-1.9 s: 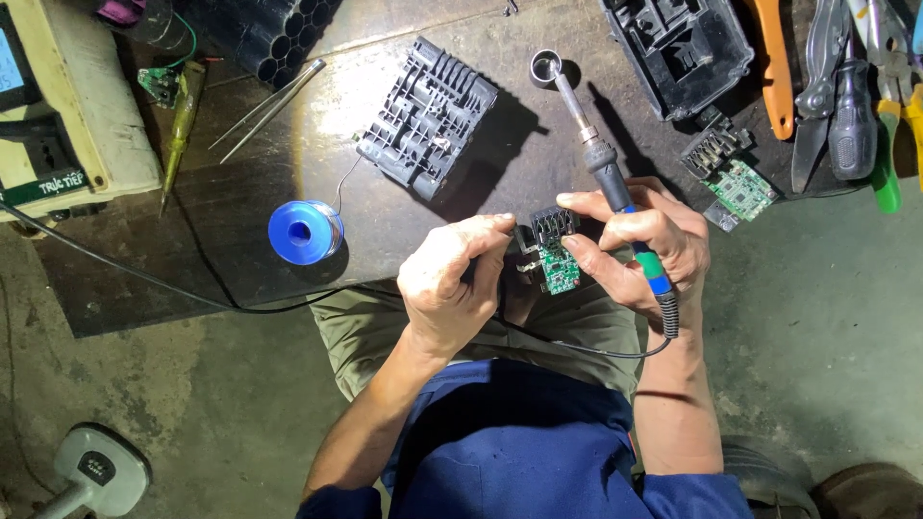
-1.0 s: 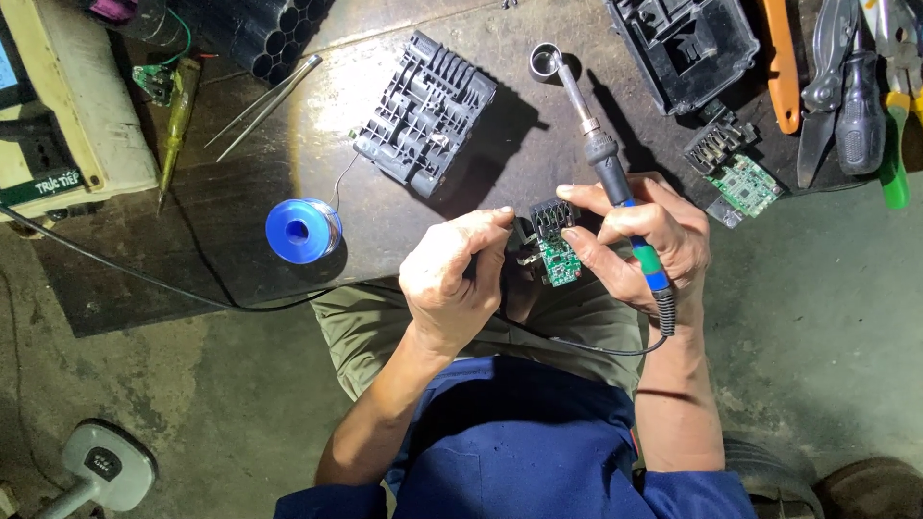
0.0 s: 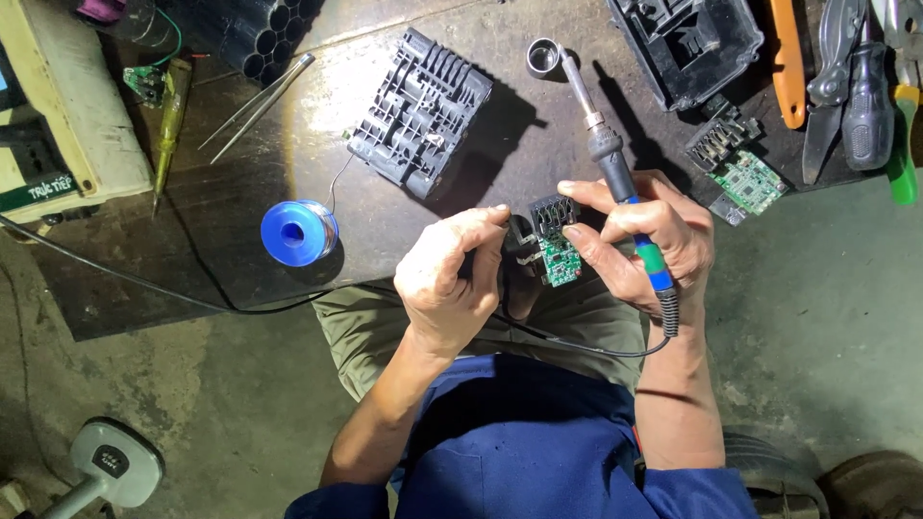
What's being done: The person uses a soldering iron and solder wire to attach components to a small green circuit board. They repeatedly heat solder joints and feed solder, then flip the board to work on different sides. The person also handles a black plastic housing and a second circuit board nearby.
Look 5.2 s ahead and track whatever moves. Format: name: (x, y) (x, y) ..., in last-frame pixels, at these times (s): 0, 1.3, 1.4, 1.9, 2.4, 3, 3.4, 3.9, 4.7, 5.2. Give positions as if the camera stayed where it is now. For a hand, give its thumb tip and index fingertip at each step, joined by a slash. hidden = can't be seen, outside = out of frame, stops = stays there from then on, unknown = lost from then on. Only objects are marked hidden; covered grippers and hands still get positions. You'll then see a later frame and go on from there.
soldering iron with blue and green handle: (616, 173) (611, 165) (612, 164) (611, 165) (610, 165) (611, 164) (665, 194) (868, 346) (862, 365) (785, 386)
blue spool of solder wire: (297, 232) (297, 232) (297, 232) (297, 232) (297, 232) (297, 232) (297, 232) (297, 232) (307, 238) (400, 351)
left hand: (495, 221)/(503, 229) (489, 217)/(498, 211) (488, 224)/(496, 217) (486, 249)/(500, 226) (485, 244)/(498, 213) (485, 245)/(496, 213) (488, 248)/(491, 222) (508, 250)/(510, 227) (349, 224)/(307, 202) (429, 355)/(430, 342)
right hand: (561, 221)/(597, 235) (556, 219)/(584, 225) (557, 221)/(586, 224) (559, 226)/(593, 223) (557, 222)/(592, 222) (558, 222)/(593, 222) (595, 251)/(629, 252) (773, 369)/(785, 379) (800, 413)/(811, 395) (730, 415)/(753, 410)

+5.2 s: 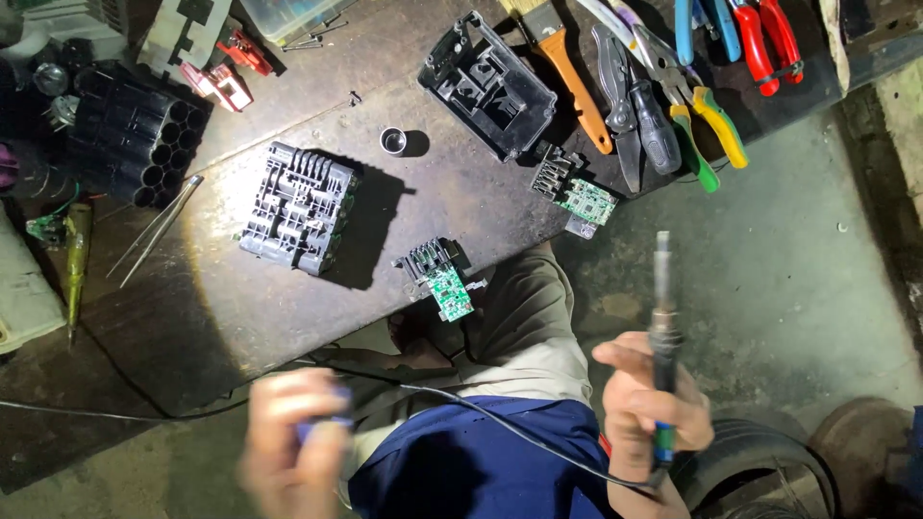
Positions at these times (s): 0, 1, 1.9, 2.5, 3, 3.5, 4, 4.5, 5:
soldering iron with blue and green handle: (665, 360) (541, 375) (572, 359) (550, 345) (528, 329) (516, 334) (496, 340) stops
blue spool of solder wire: (323, 418) hidden (323, 358) (343, 342) (354, 335) stops
left hand: (340, 414)/(336, 401) (461, 416)/(460, 414) (328, 325)/(323, 334) (351, 311)/(343, 316) (360, 305)/(350, 308) stops
right hand: (633, 399)/(644, 388) (508, 418)/(532, 414) (638, 436)/(585, 369) (595, 365)/(567, 338) (541, 330)/(547, 317) (526, 337)/(534, 323) (499, 348)/(512, 328) stops

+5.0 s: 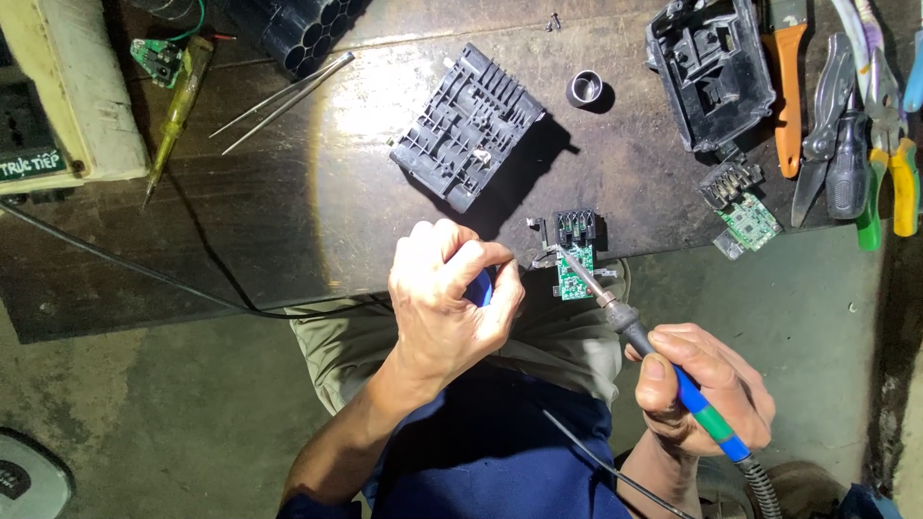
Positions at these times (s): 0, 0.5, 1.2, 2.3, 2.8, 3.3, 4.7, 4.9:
left hand: (505, 259)/(505, 260) (506, 260)/(504, 261) (508, 256)/(506, 257) (513, 251)/(510, 256) (516, 252)/(511, 254) (520, 252)/(512, 254) (529, 249)/(522, 252) (529, 250)/(522, 253)

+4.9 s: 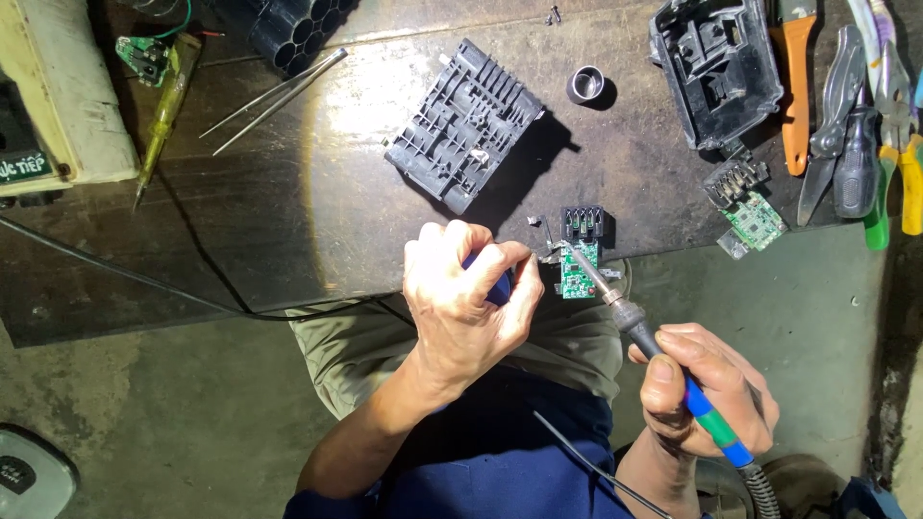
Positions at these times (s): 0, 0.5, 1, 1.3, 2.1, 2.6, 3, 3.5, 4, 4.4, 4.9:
soldering iron with blue and green handle: (648, 343) (647, 343) (660, 355) (659, 355) (673, 354) (697, 346) (681, 340) (657, 364) (668, 380) (656, 373) (651, 366)
green circuit board with black connector: (580, 254) (580, 254) (580, 254) (580, 254) (592, 257) (580, 249) (586, 245) (581, 244) (589, 241) stops
blue spool of solder wire: (493, 283) (496, 284) (464, 299) (328, 251) (326, 261) stops
left hand: (530, 252)/(522, 255) (533, 253)/(525, 255) (496, 262)/(492, 264) (384, 216)/(353, 207) (543, 240)/(545, 216) (541, 277)/(523, 278) (566, 296)/(542, 287) (578, 291)/(559, 289) (586, 288)/(565, 286) stops
right hand: (661, 358)/(669, 336) (658, 360)/(669, 338) (673, 373)/(680, 345) (673, 372)/(678, 342) (689, 373)/(691, 347) (731, 378)/(714, 352) (715, 365)/(698, 340) (660, 373)/(636, 365) (661, 394)/(686, 374) (653, 371)/(659, 371) (645, 362)/(651, 363)

